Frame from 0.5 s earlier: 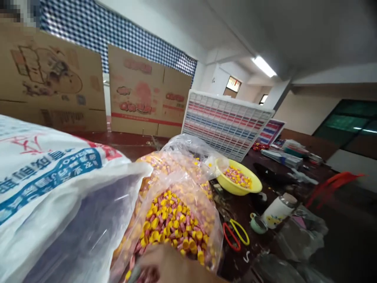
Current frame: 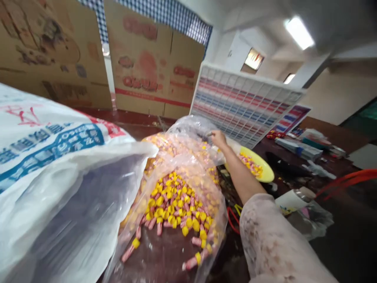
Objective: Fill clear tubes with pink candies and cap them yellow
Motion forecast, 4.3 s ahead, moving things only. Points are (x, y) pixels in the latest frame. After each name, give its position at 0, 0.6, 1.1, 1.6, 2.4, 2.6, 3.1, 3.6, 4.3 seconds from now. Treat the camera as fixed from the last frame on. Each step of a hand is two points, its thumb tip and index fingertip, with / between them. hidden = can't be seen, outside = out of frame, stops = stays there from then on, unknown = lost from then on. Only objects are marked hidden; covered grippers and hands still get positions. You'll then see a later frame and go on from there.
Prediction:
clear plastic bag of capped candies: (177, 197) (174, 200) (171, 198) (162, 205) (166, 213) stops
bunch of clear tubes with yellow caps: hidden hidden hidden hidden hidden hidden outside outside (92, 257)
pink candy with yellow cap: hidden hidden hidden hidden hidden hidden (149, 256) outside hidden
right hand: (208, 133)/(209, 135) (210, 205)/(217, 204) (195, 191)/(194, 187) (186, 174)/(180, 170) (196, 270)/(189, 270) (188, 264)/(180, 263) (151, 257)/(160, 241) outside (184, 250)/(185, 246)

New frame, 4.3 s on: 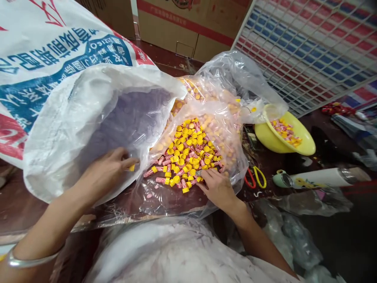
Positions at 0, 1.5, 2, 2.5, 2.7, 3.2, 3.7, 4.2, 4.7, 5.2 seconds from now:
bunch of clear tubes with yellow caps: (130, 165) (110, 150) (159, 206) (156, 198) (153, 195) outside hidden hidden hidden hidden
pink candy with yellow cap: hidden hidden (191, 181) (169, 190) (165, 186) hidden hidden hidden hidden hidden
clear plastic tube: hidden hidden hidden hidden hidden hidden hidden hidden (153, 205) (162, 197)
pink candy with yellow cap: hidden hidden hidden hidden hidden hidden hidden hidden (183, 188) (162, 188)
left hand: (124, 164)/(136, 162) (113, 150)/(110, 146) (171, 206)/(171, 201) (172, 200)/(166, 203) (168, 196)/(167, 195) outside/(25, 277) outside (121, 162)/(119, 164) (166, 206)/(170, 199) (173, 199)/(170, 197)
right hand: (199, 182)/(201, 180) (196, 179)/(198, 184) (190, 184)/(190, 184) (170, 206)/(167, 183) (157, 220)/(161, 183) (162, 206)/(158, 174) (189, 178)/(191, 171) (193, 188)/(197, 189) (189, 190)/(191, 185) (153, 216)/(160, 187)

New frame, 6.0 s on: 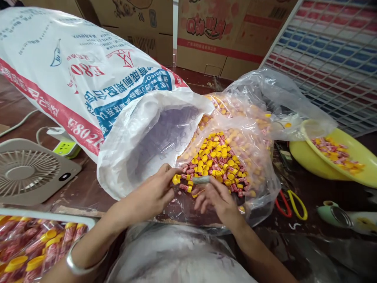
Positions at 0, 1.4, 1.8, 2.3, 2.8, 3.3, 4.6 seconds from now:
yellow cap: hidden (203, 194) (194, 221) (311, 125) (283, 107) stops
bunch of clear tubes with yellow caps: hidden (181, 208) hidden hidden hidden (153, 162) (184, 206)
left hand: (175, 186)/(184, 174) (184, 212)/(189, 206) (174, 230)/(191, 221) unknown
right hand: (204, 185)/(197, 187) (202, 193)/(199, 189) (189, 203)/(183, 218) (295, 118)/(289, 121) (269, 130)/(268, 124) (225, 185)/(228, 193) (203, 200)/(208, 199)

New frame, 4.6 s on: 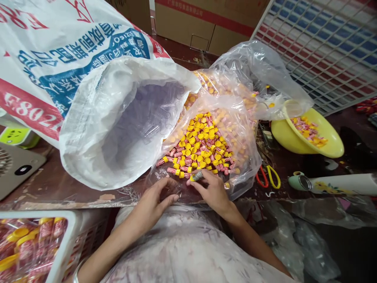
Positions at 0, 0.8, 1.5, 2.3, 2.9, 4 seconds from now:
bunch of clear tubes with yellow caps: (172, 189) (173, 181) (165, 131) (150, 189) (156, 195) (141, 157)
left hand: (180, 193)/(177, 188) (182, 177)/(176, 182) (166, 129)/(162, 128) (162, 188)/(164, 177) (165, 198)/(170, 186) (136, 158)/(139, 157)
right hand: (191, 181)/(195, 180) (163, 194)/(172, 175) (197, 174)/(199, 179) (185, 175)/(183, 177) (179, 174)/(180, 167) (186, 173)/(187, 173)

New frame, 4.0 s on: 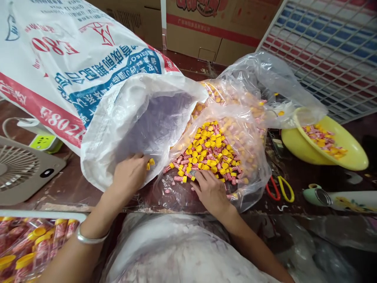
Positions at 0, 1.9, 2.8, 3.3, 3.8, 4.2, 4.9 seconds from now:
bunch of clear tubes with yellow caps: hidden hidden (175, 182) (168, 136) (154, 165) (165, 184) (176, 162)
pink candy with yellow cap: hidden hidden hidden hidden (205, 166) (186, 175) (181, 157)
left hand: (145, 166)/(148, 164) (109, 189)/(115, 183) (183, 184)/(178, 187) (164, 136)/(172, 134) (175, 168)/(173, 159) (186, 188)/(184, 191) (188, 166)/(185, 166)
right hand: (193, 182)/(194, 182) (184, 183)/(185, 183) (165, 199)/(173, 172) (209, 163)/(211, 164) (206, 163)/(209, 165) (196, 172)/(191, 168) (184, 191)/(199, 152)

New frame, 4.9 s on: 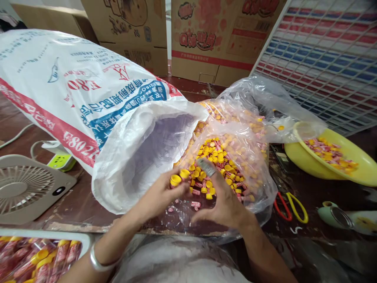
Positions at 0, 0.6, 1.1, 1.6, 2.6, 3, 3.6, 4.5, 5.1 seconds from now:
bunch of clear tubes with yellow caps: (179, 178) (160, 166) (173, 223) (170, 224) outside hidden hidden hidden hidden
pink candy with yellow cap: (184, 174) (164, 164) (179, 223) (176, 223) hidden hidden hidden hidden hidden
pink candy with yellow cap: hidden hidden (205, 190) (190, 205) hidden hidden hidden hidden hidden
clear tube with yellow cap: hidden hidden hidden hidden hidden hidden hidden (180, 211) (155, 189)
left hand: (191, 183)/(188, 183) (170, 170)/(164, 169) (180, 234)/(184, 226) (185, 234)/(179, 227) outside (89, 240)/(104, 230) (148, 165)/(151, 165) (188, 214)/(187, 213) (165, 190)/(165, 189)
right hand: (188, 208)/(200, 168) (213, 194)/(210, 192) (213, 189)/(213, 181) (192, 210)/(190, 198) (211, 196)/(199, 199) (206, 200)/(204, 191) (206, 193)/(206, 197) (185, 209)/(182, 197) (198, 202)/(201, 182)

